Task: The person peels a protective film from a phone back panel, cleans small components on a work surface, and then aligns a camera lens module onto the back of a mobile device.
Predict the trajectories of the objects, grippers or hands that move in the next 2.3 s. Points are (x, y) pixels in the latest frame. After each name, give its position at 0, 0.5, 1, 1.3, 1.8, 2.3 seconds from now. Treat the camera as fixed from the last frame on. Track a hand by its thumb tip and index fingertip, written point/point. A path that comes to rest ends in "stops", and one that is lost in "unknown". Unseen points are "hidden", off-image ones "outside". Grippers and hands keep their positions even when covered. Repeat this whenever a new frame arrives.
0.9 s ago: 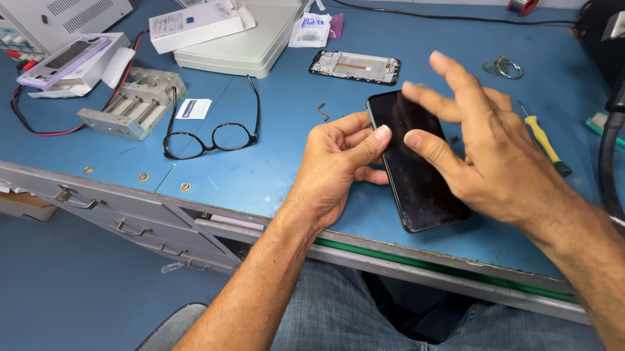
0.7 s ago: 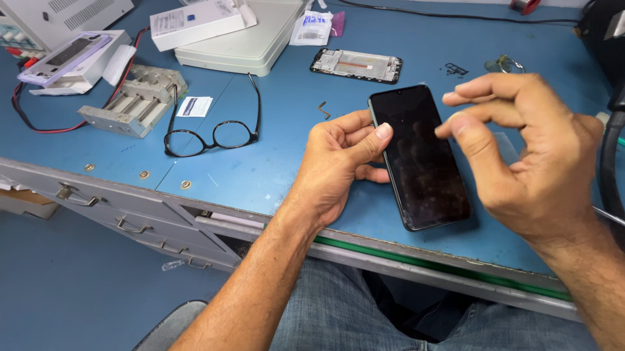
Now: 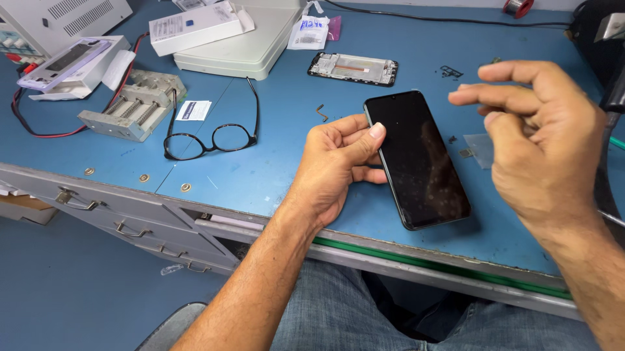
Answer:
left hand: (382, 124)/(395, 128) (378, 118)/(383, 136) (366, 117)/(380, 129) (366, 122)/(377, 133) (376, 133)/(392, 121) (375, 131)/(390, 117)
right hand: (496, 105)/(486, 79) (470, 163)/(455, 109) (468, 196)/(484, 93) (470, 191)/(483, 92) (393, 151)/(411, 87) (407, 163)/(427, 151)

